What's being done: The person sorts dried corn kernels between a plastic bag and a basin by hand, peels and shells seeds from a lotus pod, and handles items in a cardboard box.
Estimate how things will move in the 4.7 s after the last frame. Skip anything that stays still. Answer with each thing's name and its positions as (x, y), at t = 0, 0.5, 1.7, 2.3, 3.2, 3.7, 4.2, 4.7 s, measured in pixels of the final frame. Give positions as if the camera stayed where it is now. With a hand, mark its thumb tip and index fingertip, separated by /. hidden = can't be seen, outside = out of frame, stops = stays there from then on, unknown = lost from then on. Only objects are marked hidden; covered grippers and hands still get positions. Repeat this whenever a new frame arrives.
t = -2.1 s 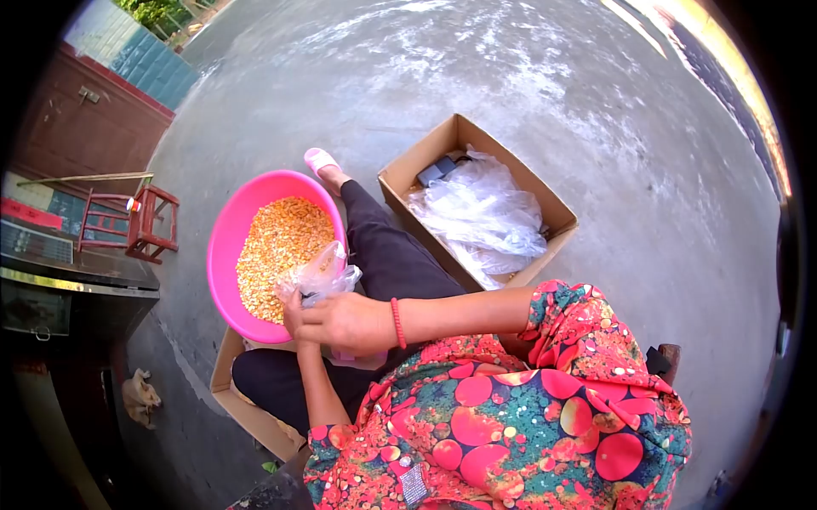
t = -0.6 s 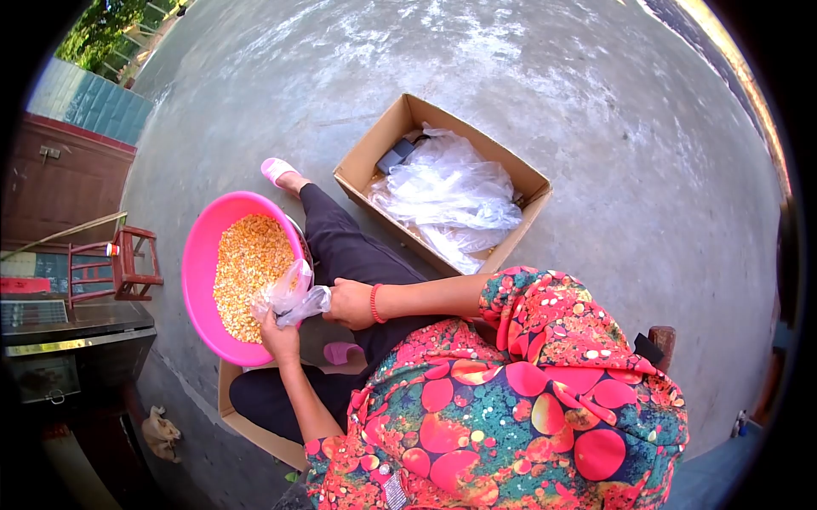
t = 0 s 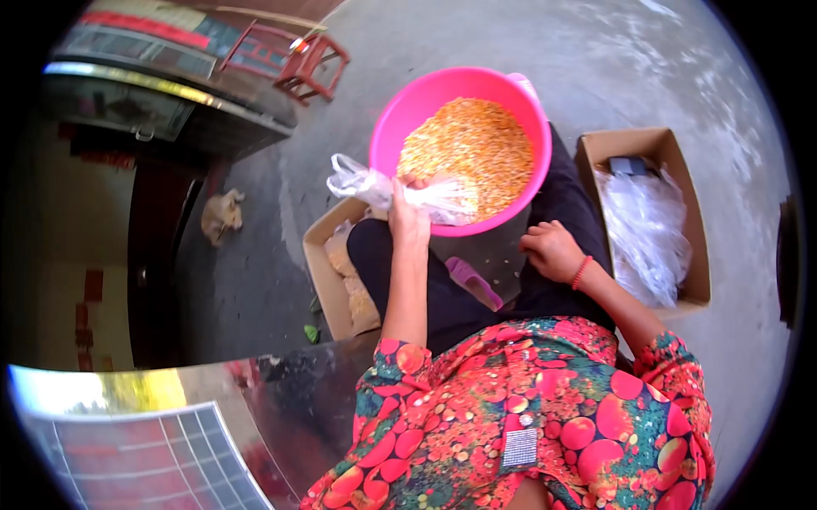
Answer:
small plastic bag of corn kernels: (415, 195) (290, 281) (340, 298) (360, 300) hidden hidden hidden hidden
left hand: (390, 179)/(410, 178) (265, 264)/(281, 265) (314, 286)/(315, 286) (395, 267)/(394, 265) (376, 275)/(376, 266) (393, 161)/(388, 140) (495, 206)/(499, 192) (493, 207)/(500, 203)

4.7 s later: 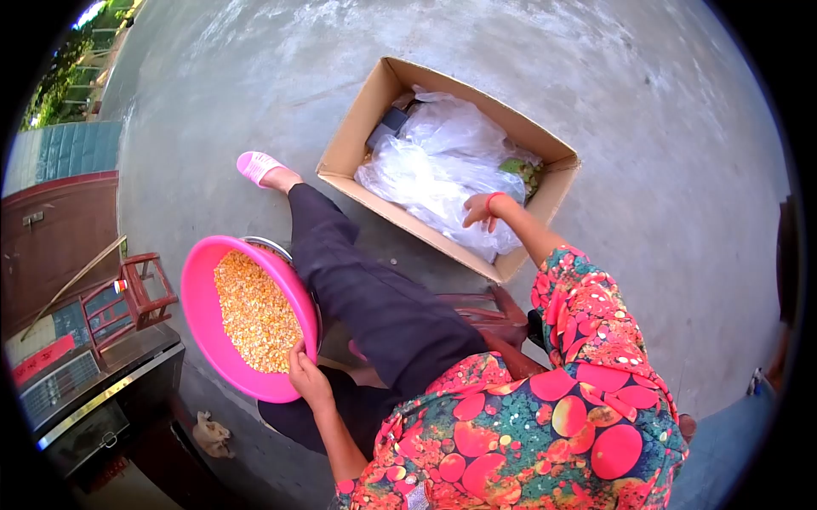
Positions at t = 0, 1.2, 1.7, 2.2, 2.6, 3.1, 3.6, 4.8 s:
crumpled translucent white plastic bags: (438, 168) (440, 179) (440, 186) (435, 195) (445, 195) (439, 199) (429, 195) (443, 201)
right hand: (464, 228)/(466, 211) (461, 138)/(474, 108) (454, 208)/(447, 184) (450, 209)/(449, 208) (479, 148)/(478, 128) (456, 188)/(447, 181) (414, 150)/(420, 141) (475, 173)/(465, 164)

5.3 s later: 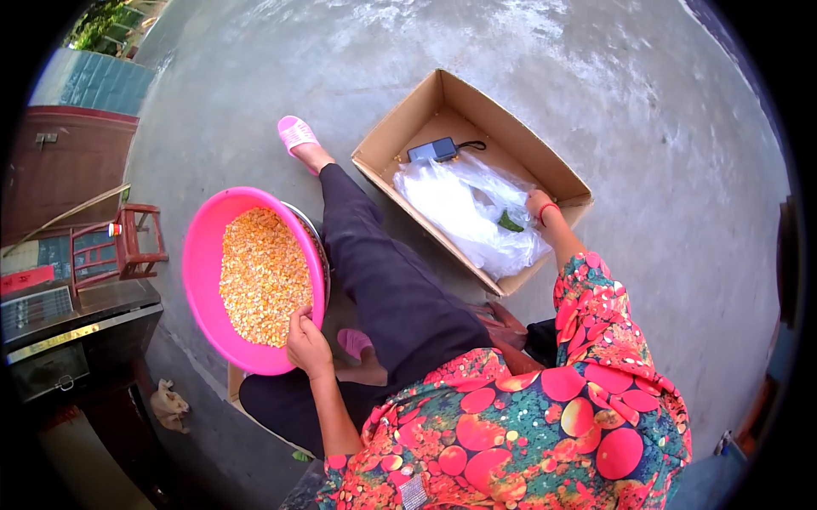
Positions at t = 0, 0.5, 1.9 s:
crumpled translucent white plastic bags: (467, 214) (465, 216) (475, 236)
small black device with strap: (433, 152) (433, 152) (447, 170)
left hand: (301, 318)/(307, 310) (307, 315)/(313, 306) (316, 345)/(322, 337)
right hand: (529, 204)/(523, 206) (513, 180)/(511, 172) (474, 183)/(483, 176)

